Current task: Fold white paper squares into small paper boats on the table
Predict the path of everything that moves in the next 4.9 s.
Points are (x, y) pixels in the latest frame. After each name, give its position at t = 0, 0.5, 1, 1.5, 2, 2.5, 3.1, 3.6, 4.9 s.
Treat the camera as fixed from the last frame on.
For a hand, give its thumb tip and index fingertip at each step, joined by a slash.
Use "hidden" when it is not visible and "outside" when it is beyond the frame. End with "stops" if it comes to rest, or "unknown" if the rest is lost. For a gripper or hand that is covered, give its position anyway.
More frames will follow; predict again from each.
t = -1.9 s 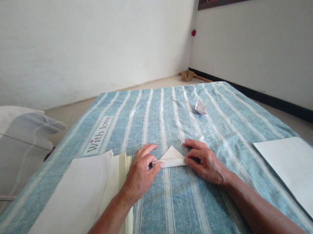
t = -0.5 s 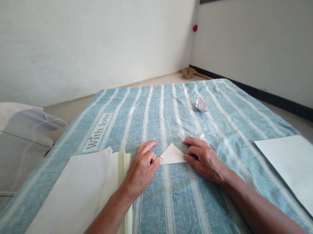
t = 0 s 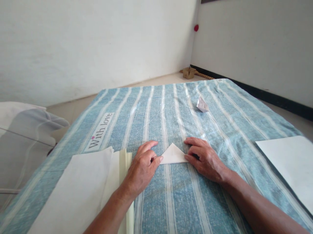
left hand: (159, 155)/(155, 166) (159, 155)/(155, 166) (158, 156)/(155, 164) (158, 156)/(166, 151) (169, 160)/(172, 162) (168, 170)/(176, 161) (165, 174)/(176, 161) (165, 172)/(175, 161) (161, 175)/(171, 162)
right hand: (187, 155)/(190, 160) (187, 155)/(190, 160) (187, 155)/(190, 160) (187, 155)/(189, 161) (186, 154)/(189, 160) (186, 155)/(189, 160) (186, 155)/(189, 160) (186, 155)/(189, 160) (179, 175)/(172, 169)

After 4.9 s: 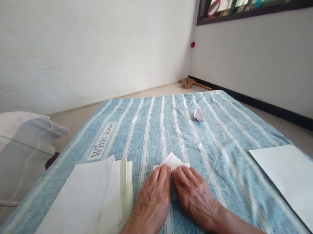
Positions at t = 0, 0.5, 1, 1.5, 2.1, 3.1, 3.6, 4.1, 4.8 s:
folded white paper: (172, 162) (173, 164) (170, 165) (167, 164) (167, 168) (174, 146) (171, 151) (175, 152) (173, 155)
left hand: (160, 184)/(171, 171) (151, 188)/(165, 171) (143, 189)/(154, 170) (144, 190)/(155, 171) (142, 189)/(148, 176) (166, 154)/(172, 150) (174, 156)/(175, 147) (175, 157)/(177, 150) (173, 158)/(175, 148)
right hand: (178, 184)/(171, 178) (182, 181)/(183, 184) (187, 180)/(188, 182) (166, 190)/(161, 176) (181, 182)/(181, 170) (172, 153)/(171, 149) (172, 151)/(170, 147) (172, 152)/(176, 142) (174, 153)/(172, 145)

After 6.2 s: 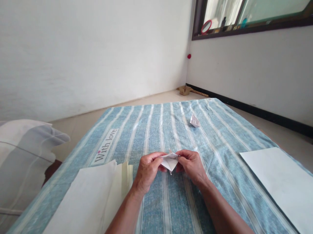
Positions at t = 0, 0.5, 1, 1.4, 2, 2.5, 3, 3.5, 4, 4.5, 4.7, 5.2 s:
folded white paper: (170, 161) (169, 156) (170, 160) (170, 162) (168, 161) (171, 166) (172, 166) (174, 170) (174, 171) (174, 173) stops
left hand: (164, 158)/(169, 155) (169, 161)/(170, 155) (169, 160)/(169, 165) (170, 159)/(169, 161) (171, 164)/(171, 156) (171, 160)/(173, 155) (170, 159)/(170, 154) (171, 160)/(171, 163) (173, 163)/(173, 164) (173, 159)/(171, 157) (171, 159)/(171, 157) (171, 157)/(169, 153)
right hand: (178, 160)/(173, 160) (177, 164)/(173, 161) (174, 160)/(175, 151) (175, 160)/(174, 150) (172, 162)/(175, 165) (173, 158)/(180, 167) (172, 157)/(182, 168) (173, 159)/(182, 168) (173, 158)/(182, 167) (172, 160)/(180, 168) (172, 163)/(180, 169) (171, 162)/(176, 167)

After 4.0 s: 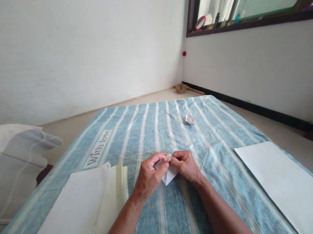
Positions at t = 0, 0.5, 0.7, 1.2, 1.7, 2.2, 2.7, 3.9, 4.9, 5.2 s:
folded white paper: (168, 171) (168, 173) (168, 173) (167, 173) (162, 158) (159, 159) (160, 162) (174, 168) (174, 172) (174, 174)
left hand: (167, 163)/(167, 164) (167, 159)/(166, 157) (166, 159)/(166, 157) (165, 157)/(164, 153) (162, 160)/(160, 151) (159, 163)/(163, 157) (162, 162)/(163, 163) (170, 166)/(172, 170) (172, 172)/(176, 170) (171, 173)/(174, 175)
right hand: (167, 158)/(177, 167) (167, 160)/(175, 168) (167, 163)/(175, 168) (166, 162)/(171, 167) (166, 161)/(168, 164) (165, 164)/(165, 167) (163, 166)/(167, 166) (174, 161)/(174, 161) (172, 161)/(175, 163) (171, 164)/(173, 164)

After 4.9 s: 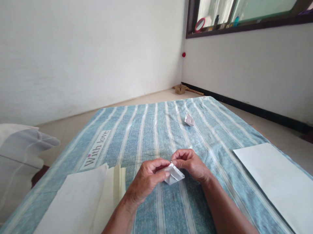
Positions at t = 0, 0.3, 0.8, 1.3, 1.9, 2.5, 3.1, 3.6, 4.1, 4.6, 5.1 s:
folded white paper: (173, 174) (173, 176) (170, 172) (169, 172) (166, 172) (165, 172) (169, 171) stops
left hand: (171, 173)/(175, 172) (170, 174)/(173, 177) (171, 167)/(168, 176) (170, 166)/(170, 164) (169, 166)/(168, 168) (166, 162)/(166, 167) (165, 166)/(169, 170) (165, 176)/(168, 166) (166, 182)/(168, 165) (165, 183)/(170, 167) (165, 183)/(170, 167)
right hand: (171, 162)/(174, 164) (170, 166)/(172, 165) (171, 158)/(173, 159) (169, 162)/(173, 166) (167, 164)/(168, 166) (167, 167)/(168, 167) (171, 165)/(173, 163) (170, 173)/(172, 178) (175, 191)/(167, 177) (172, 196)/(168, 176) (174, 195)/(170, 176)

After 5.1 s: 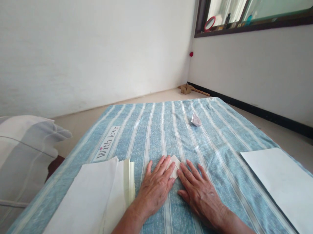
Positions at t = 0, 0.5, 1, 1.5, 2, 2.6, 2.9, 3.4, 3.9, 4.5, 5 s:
folded white paper: (174, 166) (175, 167) (174, 167) (173, 168) (176, 171) (180, 174) stops
left hand: (171, 178)/(176, 164) (172, 178)/(176, 162) (170, 177)/(174, 163) (164, 169)/(165, 158) (167, 173)/(169, 161) (172, 183)/(180, 179) (174, 182)/(180, 175) (175, 179)/(179, 176) (174, 175)/(178, 177) (170, 169)/(172, 175) (170, 168)/(171, 174)
right hand: (179, 191)/(176, 172) (182, 189)/(177, 171) (183, 181)/(180, 167) (186, 173)/(183, 163) (184, 181)/(182, 172) (191, 183)/(184, 184) (185, 185)/(183, 181) (186, 178)/(184, 180) (187, 175)/(186, 177) (188, 168)/(188, 174) (187, 169)/(189, 173)

